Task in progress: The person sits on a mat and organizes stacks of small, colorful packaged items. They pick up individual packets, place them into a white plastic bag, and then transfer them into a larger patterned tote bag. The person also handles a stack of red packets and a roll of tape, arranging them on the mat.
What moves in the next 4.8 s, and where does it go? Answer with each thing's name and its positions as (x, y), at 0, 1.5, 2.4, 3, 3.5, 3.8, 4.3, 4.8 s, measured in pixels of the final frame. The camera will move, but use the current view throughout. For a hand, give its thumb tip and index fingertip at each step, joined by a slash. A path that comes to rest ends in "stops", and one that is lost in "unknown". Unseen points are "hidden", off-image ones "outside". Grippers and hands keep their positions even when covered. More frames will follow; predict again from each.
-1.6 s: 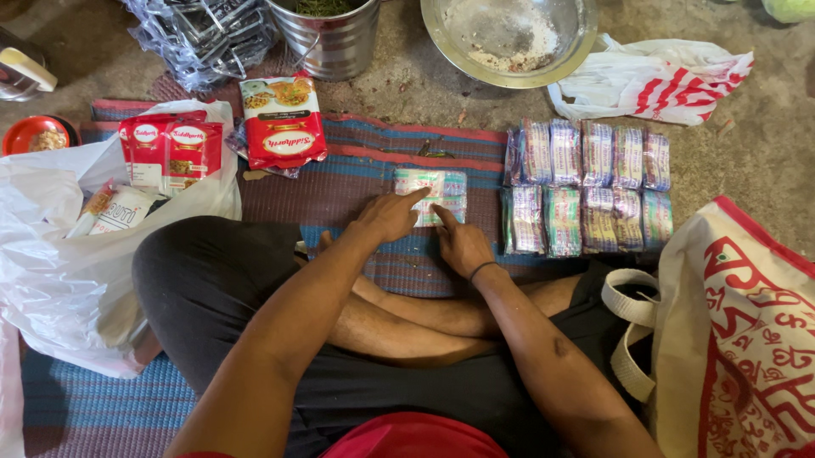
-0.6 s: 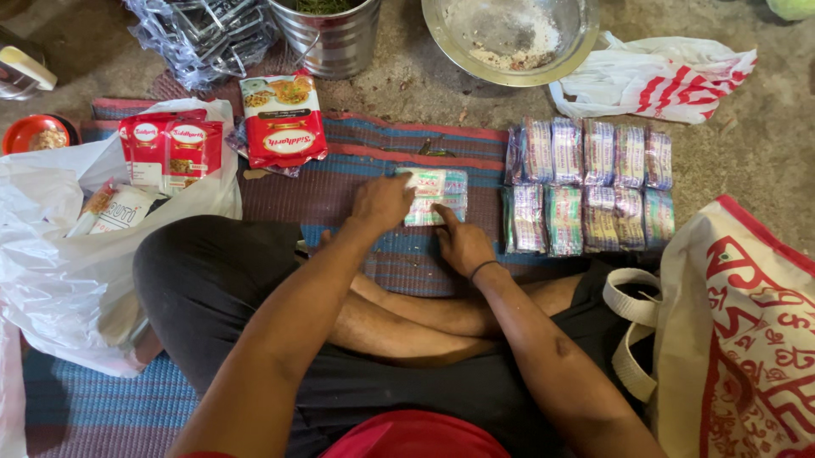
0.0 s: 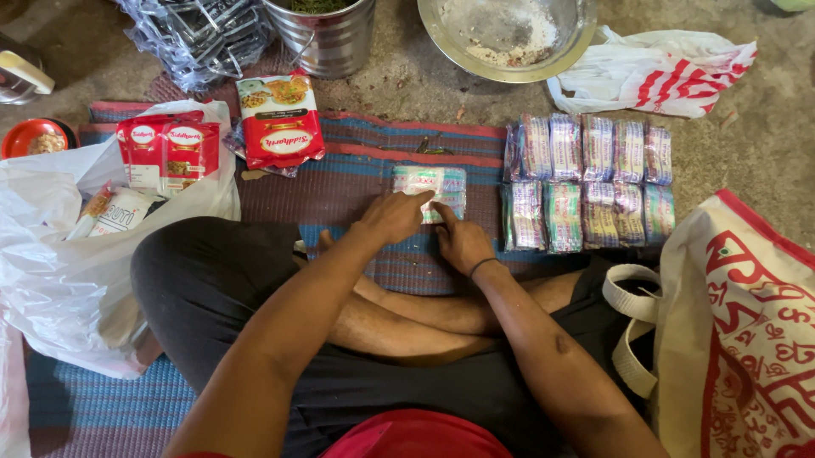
small green and white packet: (432, 209) (432, 207) (427, 198) stops
left hand: (415, 212)/(429, 191) (424, 203)/(437, 184) (395, 191)/(395, 182) (401, 190)/(390, 175) stops

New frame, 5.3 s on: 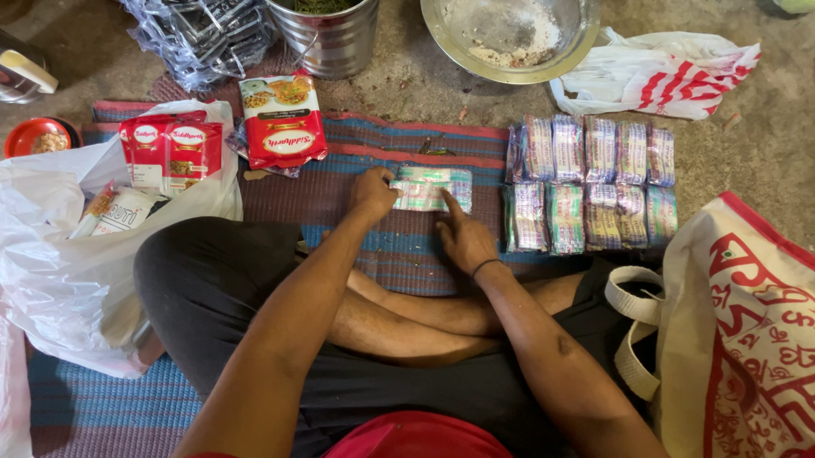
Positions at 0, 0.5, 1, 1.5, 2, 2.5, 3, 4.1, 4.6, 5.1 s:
small green and white packet: (423, 196) (422, 196) (426, 208) (429, 210) (434, 212) (442, 223) stops
left hand: (402, 193)/(391, 179) (401, 194)/(392, 179) (409, 205)/(405, 189) (411, 210)/(405, 198) (415, 209)/(413, 197) (416, 221)/(425, 193) (411, 214)/(423, 201) stops
right hand: (441, 228)/(446, 189) (441, 231)/(447, 191) (454, 219)/(453, 194) (458, 213)/(457, 194) (458, 214)/(471, 184) (465, 212)/(473, 199) stops

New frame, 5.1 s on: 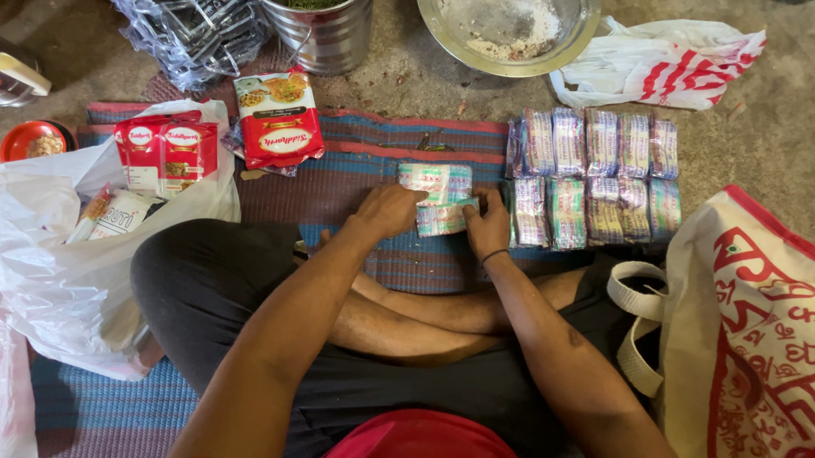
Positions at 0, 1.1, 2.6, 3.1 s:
small green and white packet: (446, 218) (447, 216) (442, 186) (444, 185)
left hand: (407, 212)/(427, 195) (413, 218)/(439, 193) (434, 199)/(431, 192) (436, 199)/(432, 192)
right hand: (468, 208)/(476, 193) (470, 205)/(476, 190) (449, 203)/(448, 196) (480, 188)/(485, 176)

